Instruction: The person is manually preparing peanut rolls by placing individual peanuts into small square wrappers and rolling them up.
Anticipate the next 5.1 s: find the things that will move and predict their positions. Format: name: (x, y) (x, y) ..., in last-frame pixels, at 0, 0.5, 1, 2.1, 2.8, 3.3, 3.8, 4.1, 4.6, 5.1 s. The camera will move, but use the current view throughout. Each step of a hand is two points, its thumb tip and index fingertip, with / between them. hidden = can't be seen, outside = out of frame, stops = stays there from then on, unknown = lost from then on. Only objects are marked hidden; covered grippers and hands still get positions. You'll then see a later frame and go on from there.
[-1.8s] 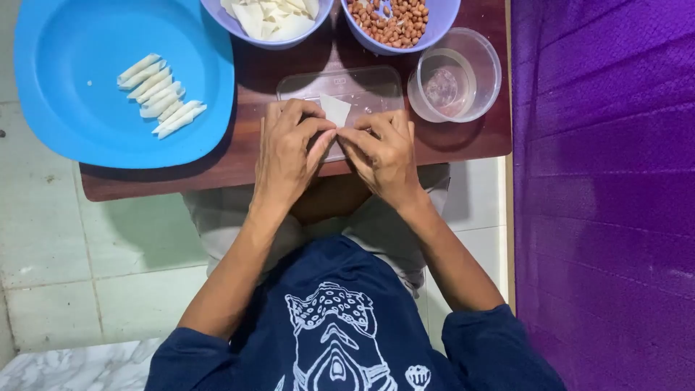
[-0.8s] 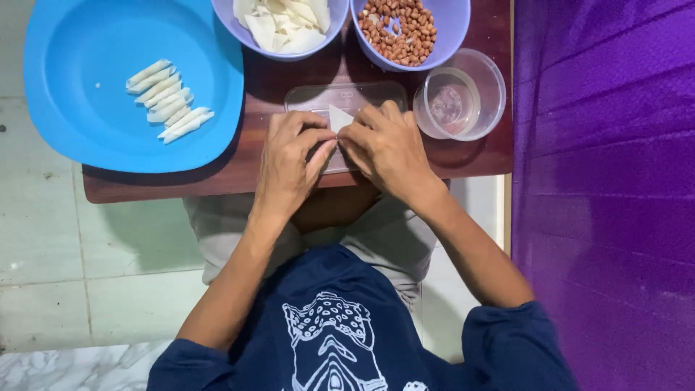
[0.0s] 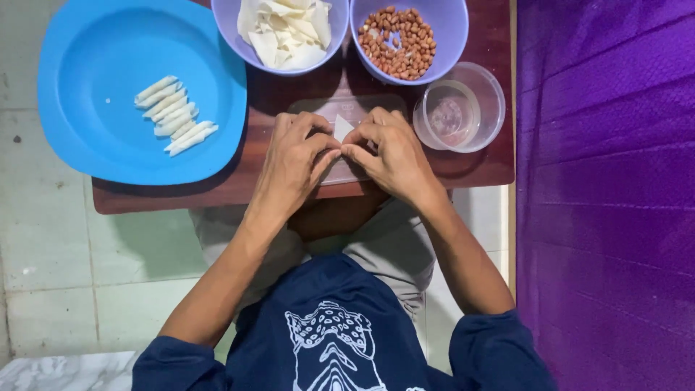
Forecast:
small white wrapper roll: (342, 130) (342, 129) (342, 128) (339, 131) (336, 137) (335, 142) (333, 139) (333, 139) (358, 162) (357, 154)
left hand: (341, 151)/(338, 153) (338, 147)/(332, 148) (340, 148)/(336, 145) (339, 144)/(335, 144) (339, 149)/(335, 148) (331, 146)/(333, 144) (337, 149)/(332, 148) (337, 149)/(331, 147) (339, 158)/(345, 139) (350, 158)/(351, 150)

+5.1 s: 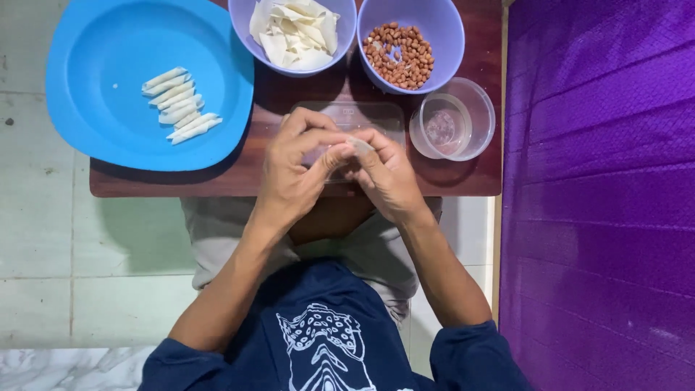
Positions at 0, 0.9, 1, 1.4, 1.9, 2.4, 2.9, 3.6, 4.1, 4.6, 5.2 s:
small white wrapper roll: (359, 146) (349, 139) (348, 139) (348, 145) (325, 157) (216, 138) (123, 61) (140, 64) (140, 65) (142, 69) (145, 74)
left hand: (354, 146)/(355, 139) (360, 149)/(346, 144) (362, 150)/(347, 145) (363, 156)/(341, 141) (344, 175)/(324, 142) (209, 141)/(206, 135) (116, 63)/(120, 69) (124, 68)/(125, 75) (127, 67)/(126, 73) (131, 61)/(142, 77) (221, 45)/(232, 46)
right hand: (357, 143)/(347, 143) (360, 141)/(353, 132) (360, 141)/(351, 135) (364, 145)/(349, 140) (335, 154)/(324, 151) (222, 137)/(221, 136) (122, 58)/(121, 46) (138, 54)/(132, 58) (143, 57)/(135, 59) (192, 80)/(147, 68) (310, 52)/(306, 43)

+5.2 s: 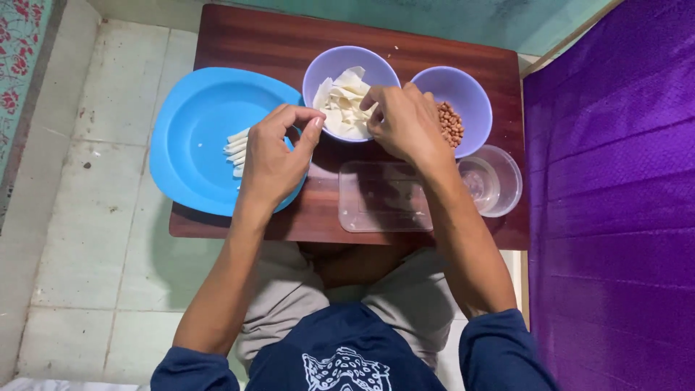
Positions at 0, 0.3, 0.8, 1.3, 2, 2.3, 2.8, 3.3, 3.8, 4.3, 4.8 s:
small white square wrapper: hidden (373, 111) (394, 190) (391, 198) (390, 195) (398, 193) (398, 192) (398, 194) (398, 194) (401, 198) (405, 181)
left hand: (320, 119)/(327, 119) (327, 128)/(333, 126) (388, 187)/(395, 164) (388, 190)/(387, 191) (387, 176)/(394, 179) (398, 190)/(396, 188) (396, 190)/(392, 199) (403, 199)/(394, 177) (399, 189)/(381, 209) (406, 188)/(390, 201) (400, 184)/(405, 184)
right hand: (372, 121)/(369, 114) (383, 118)/(375, 114) (404, 187)/(407, 175) (396, 196)/(396, 189) (399, 194)/(396, 194) (409, 186)/(398, 193) (415, 183)/(404, 196) (414, 186)/(404, 203) (410, 188)/(400, 201) (409, 190)/(399, 200) (410, 186)/(406, 182)

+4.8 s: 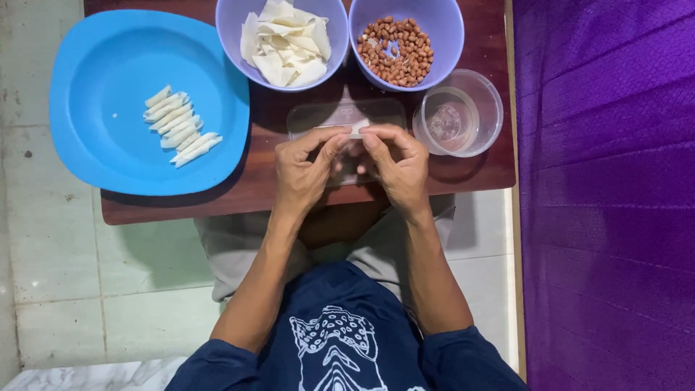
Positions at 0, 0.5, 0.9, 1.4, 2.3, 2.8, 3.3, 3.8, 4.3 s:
small white square wrapper: (357, 131) (347, 137) (351, 138) (346, 143) (346, 146) (342, 141) (344, 142) (351, 144) (366, 152)
left hand: (349, 136)/(355, 135) (345, 142)/(336, 116) (345, 141)/(344, 129) (335, 137)/(336, 113) (340, 138)/(342, 124) (323, 141)/(329, 131) (337, 146)/(332, 140) (338, 146)/(335, 143) (374, 75)/(383, 26)
right hand: (366, 136)/(361, 131) (358, 146)/(364, 128) (361, 140)/(370, 112) (357, 142)/(355, 132) (362, 138)/(356, 130) (368, 151)/(356, 144) (356, 151)/(354, 143) (360, 148)/(360, 148) (423, 83)/(417, 59)

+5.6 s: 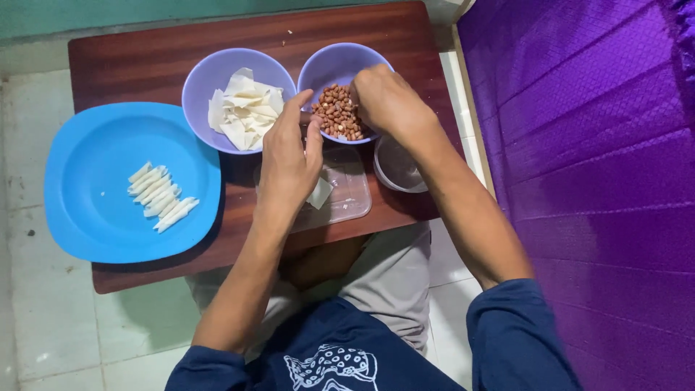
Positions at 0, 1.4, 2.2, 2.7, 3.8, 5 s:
left hand: (314, 124)/(309, 93) (314, 130)/(307, 95) (312, 207)/(310, 203) (311, 201)/(308, 205) stops
right hand: (370, 108)/(362, 104) (355, 103)/(352, 102) (314, 205)/(311, 203) (316, 201)/(310, 198) stops

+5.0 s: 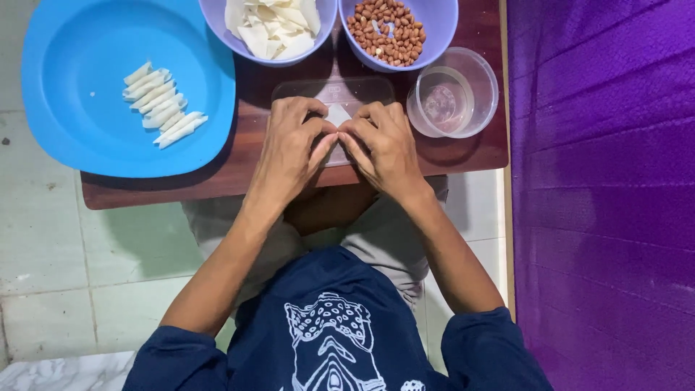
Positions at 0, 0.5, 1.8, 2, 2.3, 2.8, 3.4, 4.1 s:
left hand: (336, 134)/(333, 134) (336, 132)/(333, 131) (340, 128)/(335, 126) (341, 127)/(336, 126) (340, 125)/(335, 124) (338, 123)/(335, 121) (339, 123)/(334, 122) (321, 108)/(335, 100)
right hand: (342, 132)/(341, 132) (342, 130)/(343, 131) (345, 125)/(347, 125) (346, 126)/(347, 124) (348, 125)/(347, 123) (350, 121)/(347, 122) (345, 120)/(347, 118) (356, 123)/(350, 126)

